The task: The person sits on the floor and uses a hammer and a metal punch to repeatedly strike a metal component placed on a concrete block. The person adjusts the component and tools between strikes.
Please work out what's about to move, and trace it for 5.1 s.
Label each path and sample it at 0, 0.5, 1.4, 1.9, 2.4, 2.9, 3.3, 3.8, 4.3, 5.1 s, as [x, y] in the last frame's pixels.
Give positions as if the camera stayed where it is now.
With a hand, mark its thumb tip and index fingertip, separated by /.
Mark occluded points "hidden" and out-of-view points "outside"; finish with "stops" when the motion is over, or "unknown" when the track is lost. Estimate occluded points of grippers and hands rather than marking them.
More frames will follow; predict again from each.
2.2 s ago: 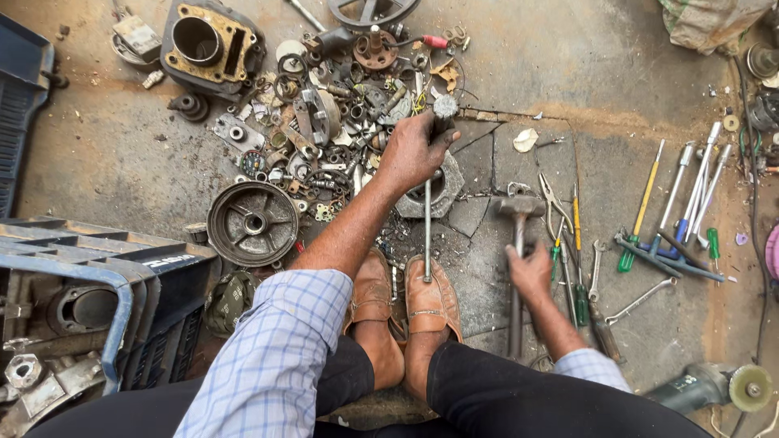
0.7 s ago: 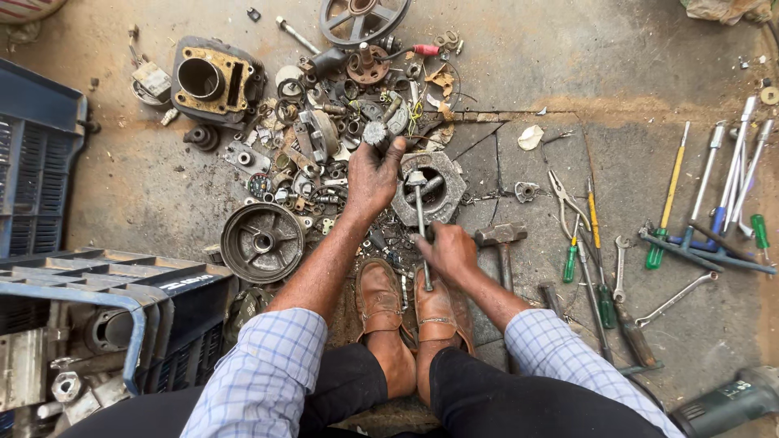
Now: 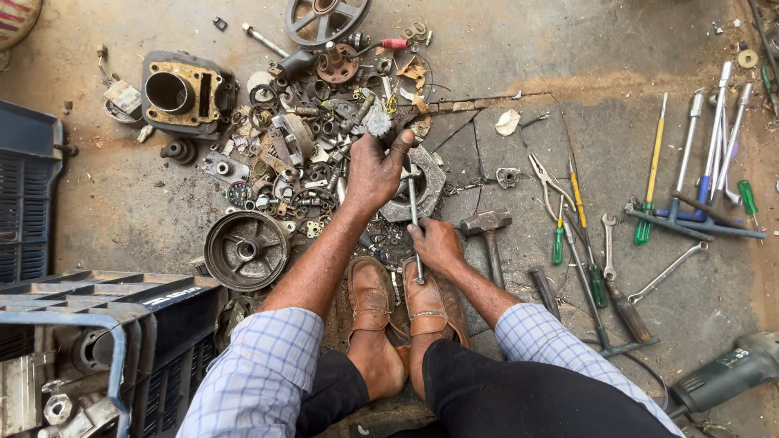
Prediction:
steel punch with mushroomed head: [386, 139] [392, 131] [386, 118] [395, 120] [399, 125] [390, 129] [392, 133] [393, 170] [366, 175] [378, 183]
metal shaft with bracket end: [414, 217] [412, 214] [412, 215] [412, 217] [411, 217] [411, 218] [409, 222] [405, 233] [400, 230] [396, 237]
left hand: [411, 131]/[403, 151] [418, 128]/[402, 144] [412, 115]/[399, 126] [420, 120]/[401, 133] [430, 115]/[412, 143] [414, 117]/[411, 132] [415, 120]/[411, 140] [414, 152]/[409, 170] [391, 152]/[382, 177] [400, 164]/[391, 181]
right hand: [410, 226]/[416, 227] [408, 229]/[415, 230] [407, 230]/[417, 233] [408, 232]/[417, 234] [407, 233]/[417, 235] [407, 232]/[417, 234] [407, 234]/[417, 234] [405, 246]/[412, 236] [395, 244]/[405, 240] [385, 246]/[390, 252]

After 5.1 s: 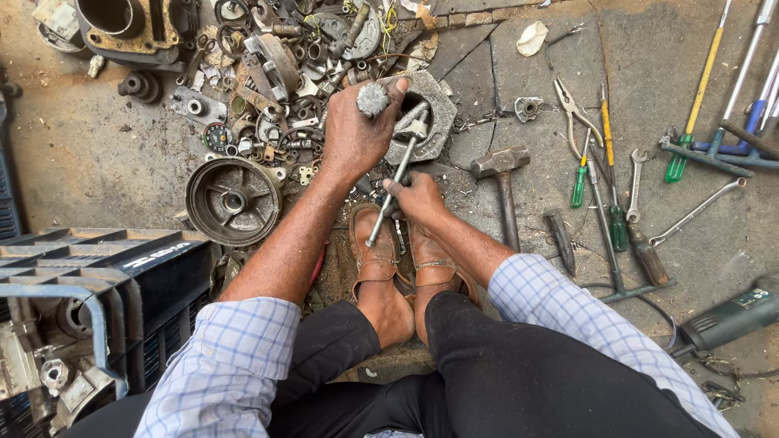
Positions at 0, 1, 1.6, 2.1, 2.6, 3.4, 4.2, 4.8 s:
heavy steel hammer: [504, 191] [504, 191] [504, 191] [504, 191] [504, 191] [504, 191] [514, 210] [592, 73]
steel punch with mushroomed head: [379, 109] [412, 96] [431, 81] [431, 60] [426, 72] [418, 79] [433, 73] [427, 82]
metal shaft with bracket end: [399, 174] [402, 170] [403, 170] [407, 166] [406, 166] [405, 167] [436, 68] [436, 68]
left hand: [405, 84]/[394, 106] [453, 77]/[434, 85] [463, 76]/[450, 68] [441, 82]/[432, 28] [437, 92]/[422, 23] [434, 96]/[424, 36] [443, 95]/[428, 78] [436, 97]/[433, 59]
right hand: [387, 182]/[392, 189] [393, 168]/[390, 171] [394, 167]/[393, 174] [393, 167]/[394, 175] [393, 168]/[393, 175] [394, 178]/[399, 177] [500, 198]/[511, 189] [579, 140]/[594, 40]

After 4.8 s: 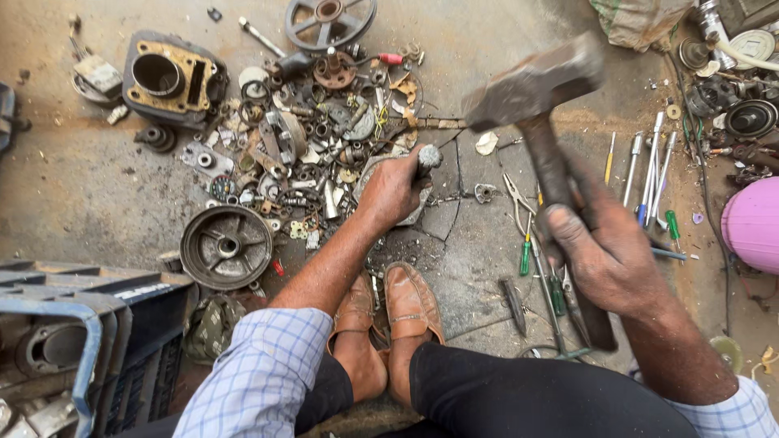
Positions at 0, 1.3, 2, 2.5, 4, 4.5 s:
heavy steel hammer: [554, 170] [601, 154] [499, 250] [486, 253] stops
steel punch with mushroomed head: [422, 169] [431, 164] [407, 167] [387, 167] [344, 190] [349, 191]
metal shaft with bracket end: [439, 159] [439, 159] [439, 159] [439, 159] [412, 226] [408, 225]
left hand: [428, 181]/[428, 154] [422, 183]/[429, 165] [423, 182]/[409, 171] [398, 179]/[389, 167] [369, 195]/[359, 187] [375, 198]/[365, 190]
right hand: [544, 213]/[546, 154] [550, 218]/[558, 214] [501, 261]/[495, 267] [476, 221]/[492, 227] [393, 233]/[386, 231] [385, 232]/[377, 231]

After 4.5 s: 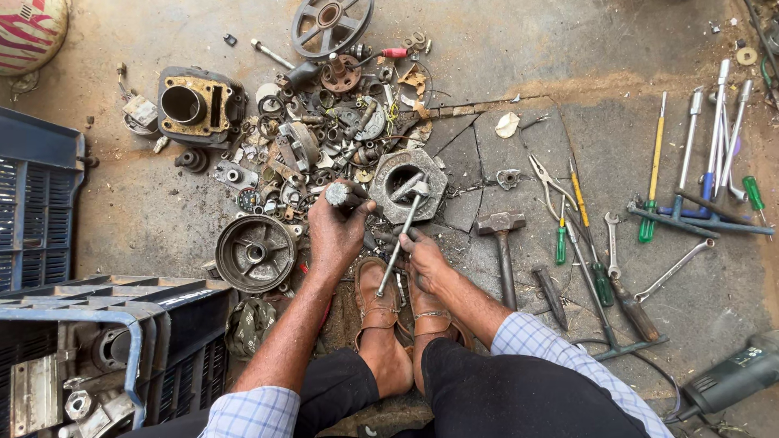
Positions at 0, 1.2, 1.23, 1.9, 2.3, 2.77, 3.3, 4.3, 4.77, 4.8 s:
steel punch with mushroomed head: [347, 198] [358, 219] [357, 221] [349, 227] [342, 223] [347, 217] [375, 192] [371, 188] [353, 198] [354, 202]
left hand: [373, 203]/[363, 196] [379, 221]/[369, 212] [379, 221]/[368, 213] [368, 224]/[360, 214] [361, 226]/[354, 216] [368, 217]/[357, 208] [398, 192]/[390, 182] [395, 191]/[385, 180] [375, 201]/[366, 190] [376, 201]/[366, 190]

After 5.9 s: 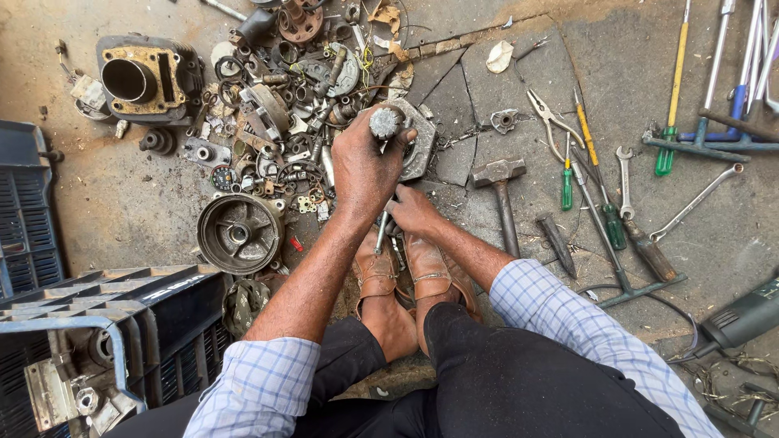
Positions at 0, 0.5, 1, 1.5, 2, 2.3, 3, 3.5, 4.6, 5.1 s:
heavy steel hammer: [503, 200] [503, 200] [503, 200] [503, 200] [506, 218] [527, 216] [510, 213] [505, 204] [561, 206] [557, 185]
steel punch with mushroomed head: [385, 131] [402, 120] [424, 114] [403, 133] [422, 144] [432, 146] [433, 151] [431, 151] [429, 162] [402, 171]
metal shaft with bracket end: [388, 204] [389, 195] [391, 190] stops
left hand: [413, 129]/[398, 113] [424, 128]/[411, 105] [459, 118]/[431, 120] [441, 127]/[424, 134] [441, 150]/[427, 145] [438, 152]/[439, 146] [446, 158]/[434, 155] [453, 165]/[437, 157] [450, 135]/[433, 155] [432, 156]/[417, 151]
right hand: [386, 202]/[385, 201] [382, 203]/[387, 204] [381, 204]/[390, 203] [425, 213]/[438, 198] [499, 232]/[517, 215] [520, 236]/[536, 213] [526, 224]/[528, 189] [523, 222]/[520, 196] [577, 236]/[568, 211] [575, 198]/[572, 182]

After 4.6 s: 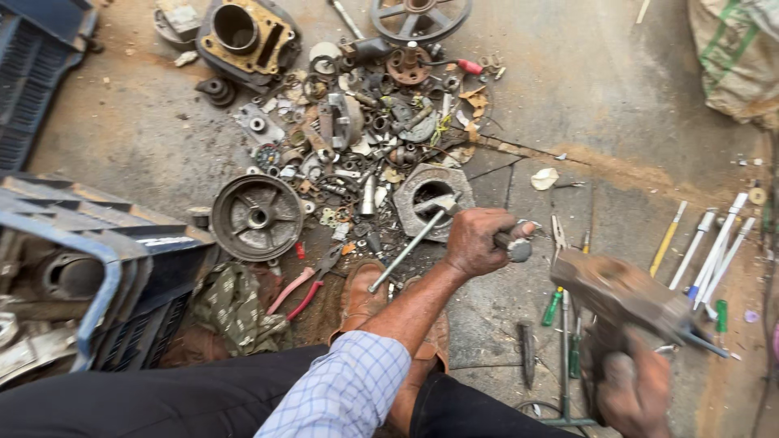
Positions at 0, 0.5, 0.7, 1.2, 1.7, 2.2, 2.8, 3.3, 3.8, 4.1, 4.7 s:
heavy steel hammer: [618, 331] [623, 313] [625, 315] [499, 313] [491, 317] stops
steel punch with mushroomed head: [502, 241] [461, 234] [467, 279] [374, 237] [385, 241] [389, 236] [389, 240] [380, 245] [389, 254] stops
left hand: [533, 229]/[506, 237] [494, 234]/[484, 224] [491, 276]/[480, 274] [401, 237]/[402, 231] [411, 247]/[411, 236] [416, 244]/[413, 234] [415, 250]/[410, 243] [413, 252]/[406, 245] [432, 257]/[419, 249] [433, 257]/[418, 249] [438, 259]/[424, 245]
right hand: [615, 359]/[603, 333] [623, 328]/[617, 312] [612, 329]/[603, 317] [482, 327]/[489, 337] [475, 330]/[482, 338] stops

